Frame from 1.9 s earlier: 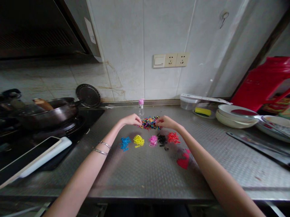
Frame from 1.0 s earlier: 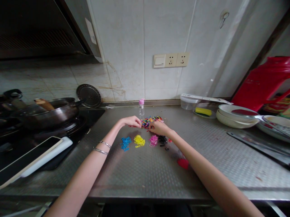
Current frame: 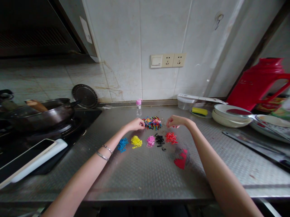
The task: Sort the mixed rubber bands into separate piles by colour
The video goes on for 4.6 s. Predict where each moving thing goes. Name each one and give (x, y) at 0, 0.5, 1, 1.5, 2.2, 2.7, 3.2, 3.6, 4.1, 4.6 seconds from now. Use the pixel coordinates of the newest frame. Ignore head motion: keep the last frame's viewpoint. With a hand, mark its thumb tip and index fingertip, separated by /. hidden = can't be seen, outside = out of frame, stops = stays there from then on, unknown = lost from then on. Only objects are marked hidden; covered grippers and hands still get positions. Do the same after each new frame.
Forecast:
red rubber band: hidden hidden (152, 125) (171, 134) hidden hidden hidden hidden hidden hidden
black rubber band: hidden hidden hidden hidden hidden (163, 124) (169, 130) (169, 131) (169, 131) (160, 133)
left hand: (144, 128)/(145, 129) (150, 127)/(150, 128) (153, 126)/(152, 127) (170, 134)/(171, 134) (144, 120)/(145, 121) (144, 121)/(145, 122) (148, 123)/(148, 123) (150, 124)/(150, 124) stops
right hand: (169, 128)/(168, 128) (168, 124)/(166, 125) (166, 121)/(165, 122) (168, 121)/(166, 122) (161, 127)/(160, 127) (166, 125)/(164, 126) (173, 131)/(172, 131) (173, 131)/(171, 131) (171, 132)/(171, 131) (164, 133)/(163, 134)

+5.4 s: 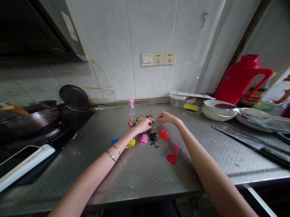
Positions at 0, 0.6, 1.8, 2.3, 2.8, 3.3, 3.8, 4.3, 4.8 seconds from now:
blue rubber band: hidden hidden hidden hidden hidden hidden hidden (126, 129) (112, 138)
left hand: (152, 126)/(153, 127) (152, 125)/(152, 126) (130, 115)/(131, 118) (125, 117)/(126, 119) (127, 120)/(128, 122) (127, 120)/(128, 123) (127, 120)/(128, 122) (123, 116)/(124, 117) (129, 122)/(129, 122)
right hand: (159, 121)/(157, 122) (159, 123)/(156, 124) (165, 128)/(164, 129) (158, 121)/(157, 120) (156, 121)/(153, 120) (155, 123)/(153, 123) (154, 122)/(155, 122) (127, 132)/(126, 130) (119, 141)/(112, 137)

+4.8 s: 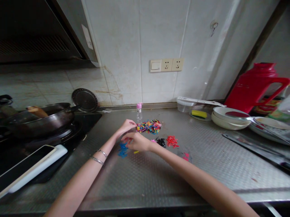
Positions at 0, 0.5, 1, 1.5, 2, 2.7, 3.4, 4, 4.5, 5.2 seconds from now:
yellow rubber band: hidden hidden hidden (137, 128) (143, 133) (143, 137) hidden hidden hidden hidden
left hand: (137, 126)/(136, 127) (139, 129)/(138, 129) (138, 128)/(138, 128) (137, 127)/(137, 128) (142, 134)/(144, 133) (143, 138)/(144, 138) (137, 127)/(136, 130) (136, 127)/(134, 130) (135, 128)/(134, 130) (137, 132)/(137, 130)
right hand: (129, 145)/(122, 141) (159, 128)/(157, 127) (159, 129)/(156, 128) (159, 128)/(156, 127) (160, 128)/(157, 128) (158, 132)/(160, 133) (161, 131)/(160, 132) (138, 139)/(137, 141) (132, 141)/(133, 140) (162, 126)/(164, 129)

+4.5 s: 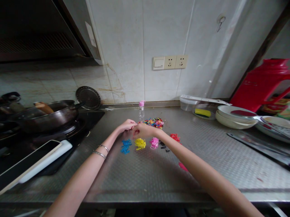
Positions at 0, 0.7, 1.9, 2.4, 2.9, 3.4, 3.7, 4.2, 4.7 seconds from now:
pink rubber band: hidden hidden (148, 125) (150, 128) (152, 140) hidden hidden hidden hidden
left hand: (138, 125)/(136, 128) (140, 129)/(139, 128) (147, 126)/(148, 126) (149, 129)/(149, 130) (152, 140)/(152, 140) (150, 135)/(150, 136) (146, 129)/(146, 130) (140, 124)/(139, 125) (140, 125)/(139, 125)
right hand: (135, 138)/(135, 137) (164, 124)/(166, 127) (154, 129)/(152, 125) (157, 127)/(154, 127) (173, 127)/(170, 128) (179, 133)/(174, 132) (175, 126)/(170, 125) (165, 128)/(160, 128) (164, 126)/(161, 125)

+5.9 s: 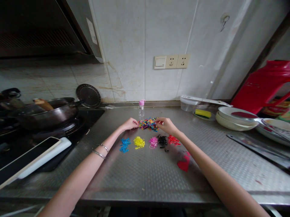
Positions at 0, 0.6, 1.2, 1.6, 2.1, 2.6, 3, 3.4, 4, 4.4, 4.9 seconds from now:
red rubber band: hidden hidden hidden hidden hidden (161, 123) (163, 121) (174, 130) hidden hidden hidden
left hand: (140, 127)/(139, 127) (140, 132)/(140, 132) (143, 128)/(143, 129) (142, 127)/(142, 129) (141, 127)/(142, 129) (141, 127)/(142, 129) (141, 127)/(142, 129) (142, 125)/(142, 126) (143, 127)/(144, 128) (143, 123)/(143, 123) (146, 122)/(146, 124)
right hand: (157, 124)/(154, 123) (158, 130)/(156, 127) (160, 127)/(157, 128) (159, 128)/(158, 127) (160, 126)/(158, 126) (161, 124)/(159, 124) (165, 122)/(162, 121) (176, 129)/(172, 128) (172, 128)/(170, 127) (171, 127)/(169, 127) (159, 125)/(155, 122)

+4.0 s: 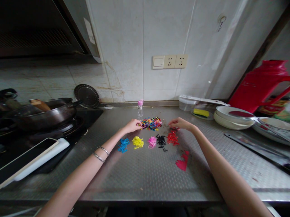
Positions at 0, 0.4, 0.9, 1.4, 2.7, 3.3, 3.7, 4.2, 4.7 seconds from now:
pink rubber band: hidden (142, 123) (145, 122) (148, 124) (150, 137) hidden hidden hidden hidden
left hand: (142, 128)/(142, 128) (142, 123)/(142, 124) (145, 122)/(145, 124) (148, 124)/(148, 127) (151, 137)/(151, 138) (147, 128)/(147, 131) (139, 124)/(139, 125) (139, 123)/(140, 124) (152, 126)/(153, 125)
right hand: (170, 127)/(168, 127) (170, 127)/(168, 126) (157, 125)/(154, 122) (151, 127)/(150, 127) (164, 128)/(161, 129) (158, 130)/(158, 131) (159, 126)/(159, 128) (159, 122)/(158, 124) (153, 121)/(152, 124)

